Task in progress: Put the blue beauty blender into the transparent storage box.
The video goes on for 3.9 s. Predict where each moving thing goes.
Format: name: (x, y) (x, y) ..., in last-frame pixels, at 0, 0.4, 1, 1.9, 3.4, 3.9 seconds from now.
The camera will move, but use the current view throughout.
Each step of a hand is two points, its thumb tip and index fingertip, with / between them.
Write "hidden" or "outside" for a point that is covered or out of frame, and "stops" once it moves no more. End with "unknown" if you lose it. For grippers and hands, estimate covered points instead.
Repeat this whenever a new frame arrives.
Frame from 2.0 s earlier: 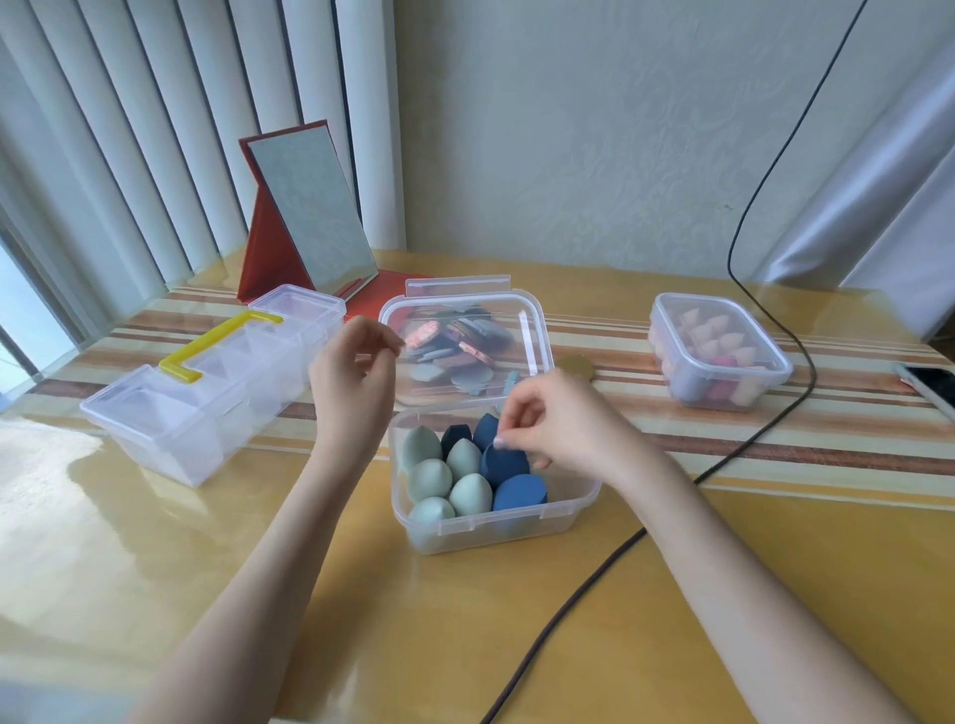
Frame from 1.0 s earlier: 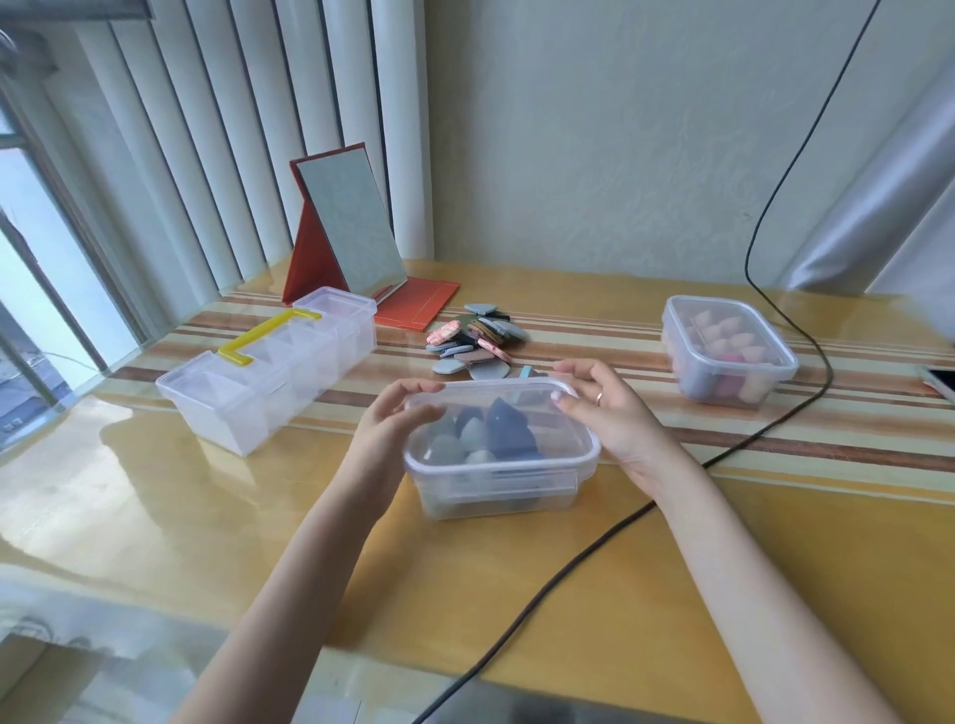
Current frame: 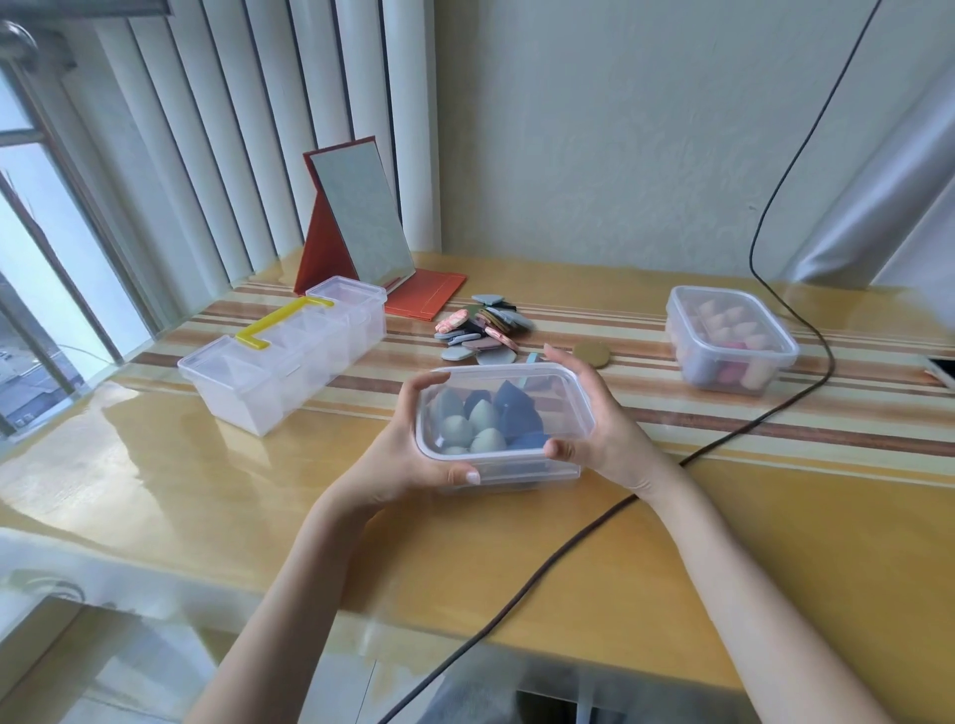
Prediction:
clear lidded box of blue and green sponges: (503, 425) (503, 424) (502, 427) (505, 421) (617, 363) (682, 367)
left hand: (488, 478)/(456, 379) (484, 479)/(456, 380) (486, 485)/(457, 383) (483, 493)/(457, 374) (627, 425)/(577, 336) (647, 437)/(622, 356)
right hand: (538, 442)/(538, 348) (524, 485)/(540, 345) (523, 478)/(531, 360) (532, 464)/(547, 351) (648, 359)/(634, 355) (721, 368)/(703, 367)

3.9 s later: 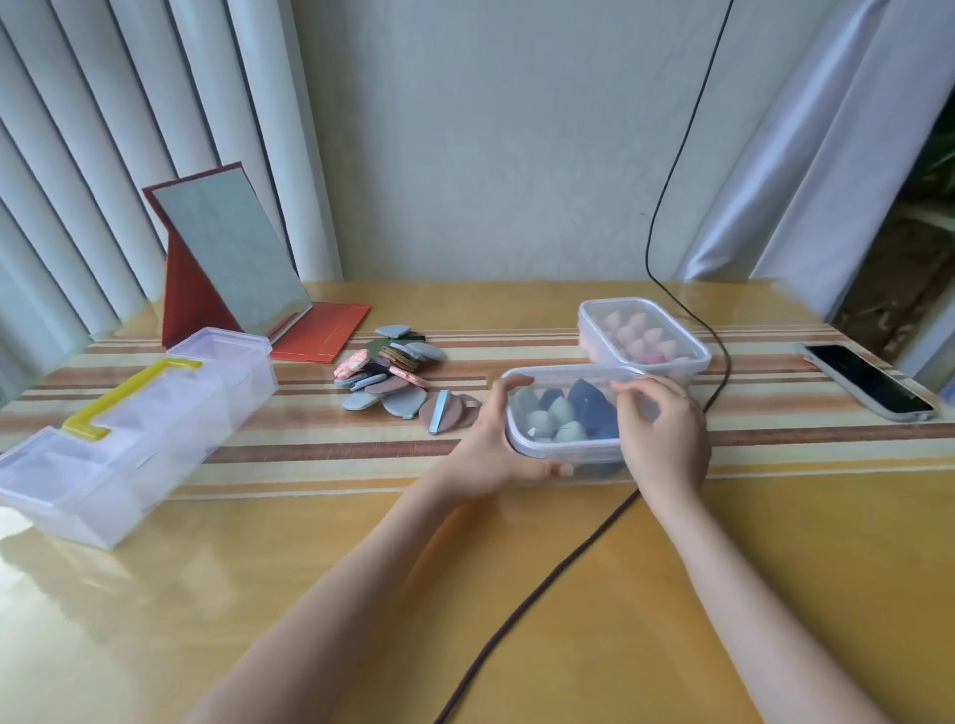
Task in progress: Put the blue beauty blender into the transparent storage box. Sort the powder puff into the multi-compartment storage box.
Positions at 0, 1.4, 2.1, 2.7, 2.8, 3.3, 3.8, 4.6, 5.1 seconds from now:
clear compartment box with yellow handle: (134, 433) (134, 433) (182, 462) (168, 482) (169, 483) (168, 484) (157, 480) (204, 495) (154, 492)
left hand: (566, 474)/(533, 387) (201, 413)/(161, 365) (205, 471)/(181, 406) (80, 499)/(48, 476) (77, 499)/(40, 483) (78, 494)/(43, 498) (86, 508)/outside (43, 574)/outside (12, 574)/outside
right hand: (629, 391)/(612, 390) (351, 388)/(340, 363) (228, 456)/(225, 407) (215, 438)/(242, 400) (216, 435)/(245, 399) (215, 430)/(243, 396) (200, 414)/(242, 395) (238, 361)/(211, 297) (278, 395)/(267, 373)

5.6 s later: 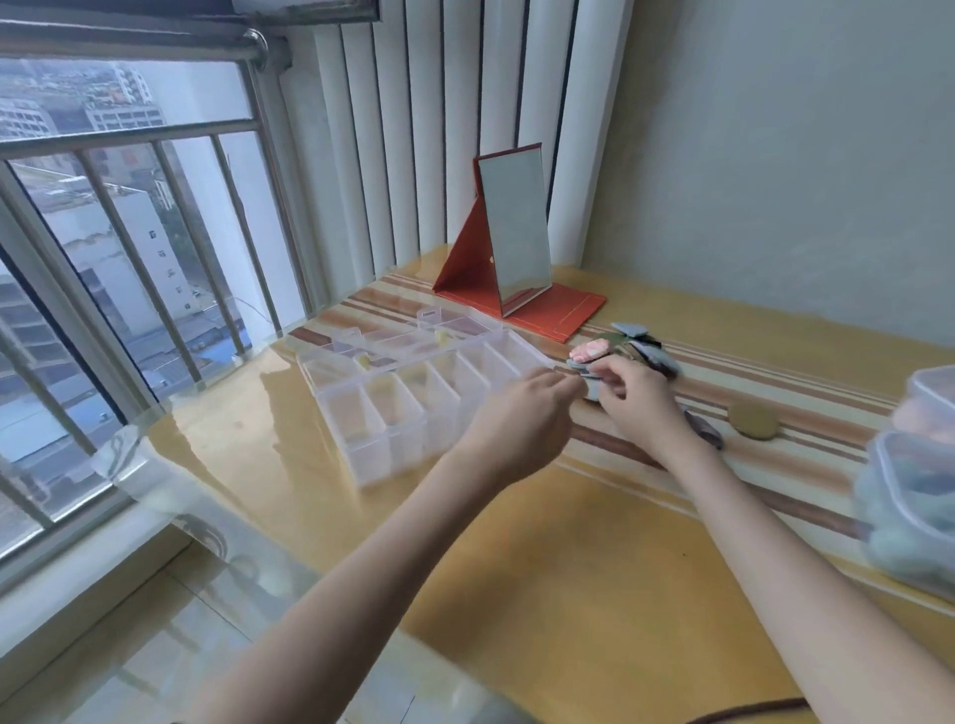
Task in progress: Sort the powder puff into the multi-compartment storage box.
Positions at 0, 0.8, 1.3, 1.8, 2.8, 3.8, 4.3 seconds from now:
pink patterned powder puff: (589, 349) (589, 349) (595, 339) (600, 388) (583, 356) (596, 359) (591, 365)
pink and white powder puff: (645, 379) (645, 379) (645, 379) (645, 379) (645, 379) (580, 362) hidden
mustard powder puff: hidden hidden hidden (635, 352) (635, 352) (635, 352) (670, 362)
left hand: (554, 406)/(574, 395) (601, 392)/(599, 391) (591, 376)/(588, 344) (589, 376)/(601, 372) (586, 361)/(585, 338) (600, 355)/(589, 317) (592, 366)/(585, 322)
right hand: (598, 386)/(584, 375) (641, 368)/(631, 358) (609, 348)/(597, 341) (671, 348)/(663, 329) (658, 358)/(654, 357) (638, 361)/(629, 338) (684, 350)/(667, 351)

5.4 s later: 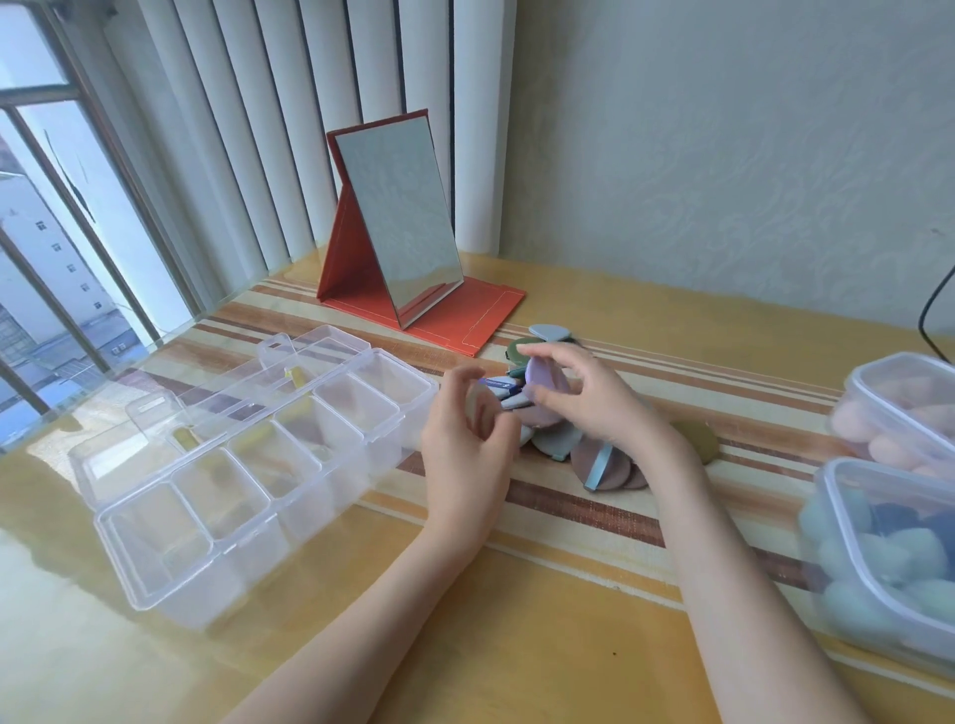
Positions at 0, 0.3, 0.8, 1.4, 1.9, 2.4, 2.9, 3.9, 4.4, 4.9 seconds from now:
dusty pink round powder puff: hidden hidden hidden hidden hidden hidden hidden (521, 545) (533, 422) hidden
lilac powder puff: (543, 376) (598, 371) (555, 399) (593, 371) (621, 392) (608, 392) (594, 391) (611, 398) stops
mauve powder puff: (539, 413) (539, 413) (557, 393) (576, 371) (588, 391) hidden hidden (587, 381) stops
grey-blue powder puff: (557, 439) (557, 439) (557, 439) (557, 439) (557, 439) (594, 436) hidden hidden hidden hidden
pale grey round powder puff: (515, 443) (515, 443) (515, 443) (515, 443) (515, 443) (515, 443) (515, 443) (515, 443) (515, 443) (543, 408)
left hand: (505, 416)/(502, 380) (486, 421)/(478, 383) (485, 420)/(478, 391) (492, 415)/(482, 388) (506, 426)/(496, 413) (497, 423)/(484, 417) (513, 423)/(504, 405) (502, 394)/(507, 363) (545, 417)/(537, 401) (496, 399)/(491, 364)
right hand: (522, 387)/(514, 353) (582, 371)/(552, 371) (511, 409)/(503, 391) (557, 364)/(562, 340) (593, 385)/(570, 374) (565, 435)/(568, 417) (565, 411)/(577, 424) (521, 540)/(538, 496) (542, 410)/(557, 404) (539, 412)/(545, 393)

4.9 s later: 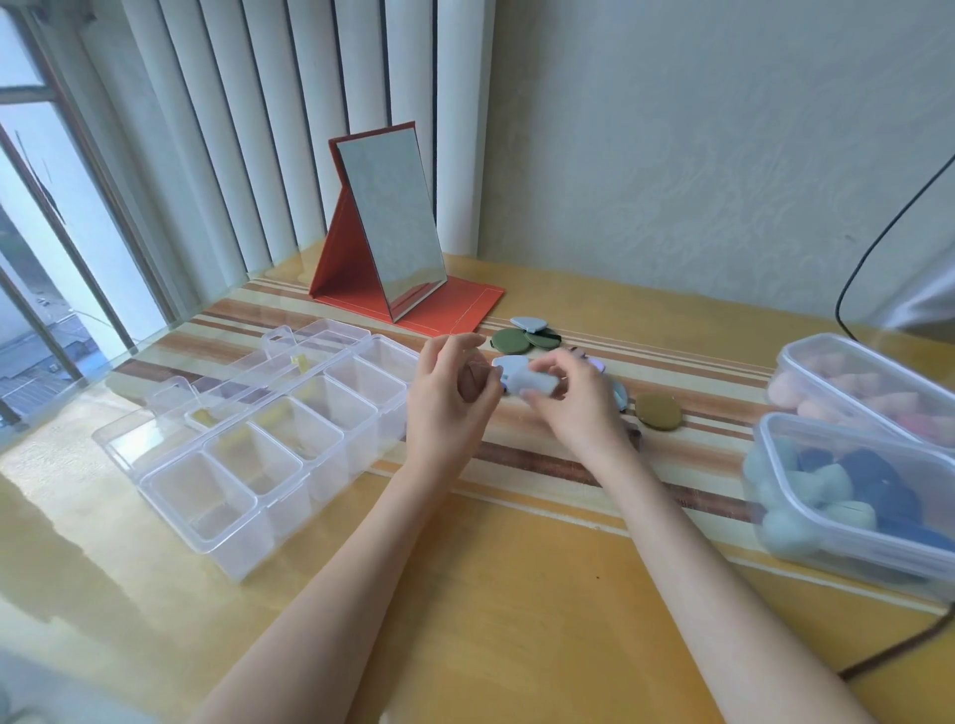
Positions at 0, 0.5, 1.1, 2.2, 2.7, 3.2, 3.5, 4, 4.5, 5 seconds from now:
clear compartment box with yellow handle: (288, 443) (284, 445) (380, 451) (510, 454) stops
pink patterned powder puff: hidden hidden hidden hidden (359, 358) (381, 392) (381, 394) (394, 389) (397, 444) (398, 471)
dusty pink round powder puff: hidden hidden hidden (498, 385) (390, 426) (391, 455) (383, 467) stops
pale grey round powder puff: (530, 381) (559, 398) hidden hidden hidden hidden hidden hidden hidden hidden
left hand: (489, 373)/(484, 343) (456, 346)/(443, 318) (472, 362)/(455, 339) (466, 347)/(499, 342) (309, 329)/(336, 320) (339, 362)/(364, 361) (344, 374)/(365, 362) (358, 376)/(377, 360) (365, 376)/(342, 343) (374, 381)/(357, 355)
right hand: (525, 387)/(530, 370) (441, 403)/(427, 360) (500, 412)/(528, 434) (498, 392)/(519, 374) (396, 401)/(419, 403) (400, 439)/(392, 457) (409, 403)/(404, 407) (400, 385)/(412, 391) (395, 416)/(410, 430) (393, 445)/(407, 467)

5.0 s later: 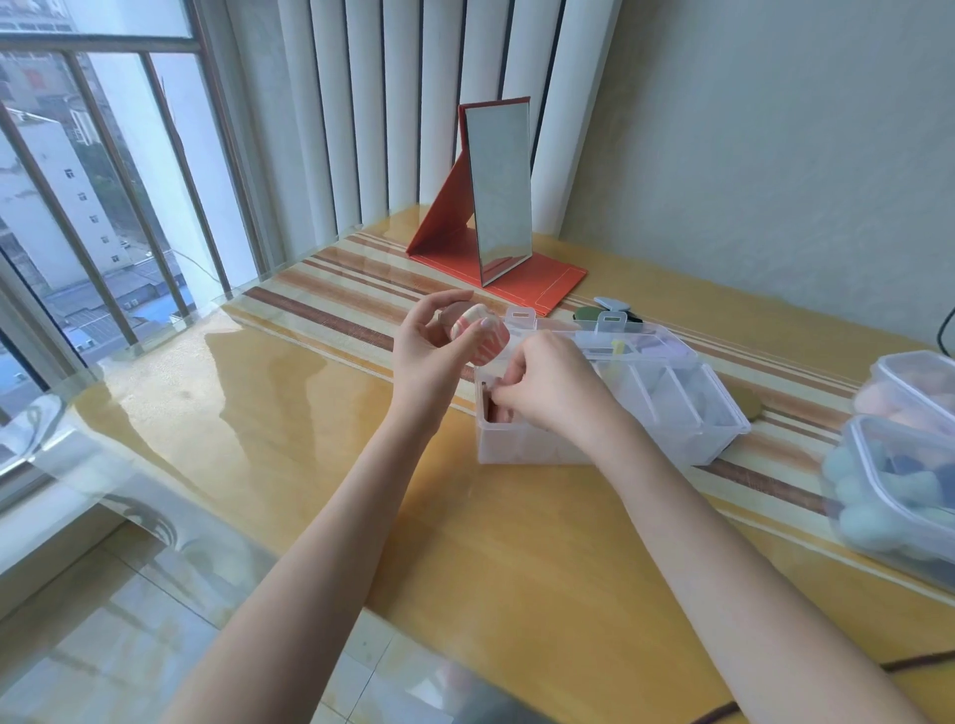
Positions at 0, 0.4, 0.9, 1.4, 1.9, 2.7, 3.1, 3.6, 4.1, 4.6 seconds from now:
pink and white powder puff: (479, 331) (480, 330) (514, 364) (507, 400) (506, 402) (506, 402) (506, 402) (506, 402) (506, 402) hidden
left hand: (486, 326)/(473, 301) (495, 327)/(482, 304) (456, 318)/(471, 305) (468, 313)/(482, 308) (483, 314)/(482, 305) (518, 342)/(505, 332) (510, 339)/(497, 324) (479, 340)/(489, 347) (477, 347)/(489, 351) (473, 353)/(484, 348)
right hand: (496, 385)/(507, 407) (503, 320)/(520, 325) (512, 351)/(525, 346) (493, 360)/(517, 382) (502, 340)/(505, 330) (506, 367)/(536, 372) (511, 367)/(515, 367) (494, 372)/(511, 370) (502, 366)/(498, 367) (497, 400)/(507, 394)

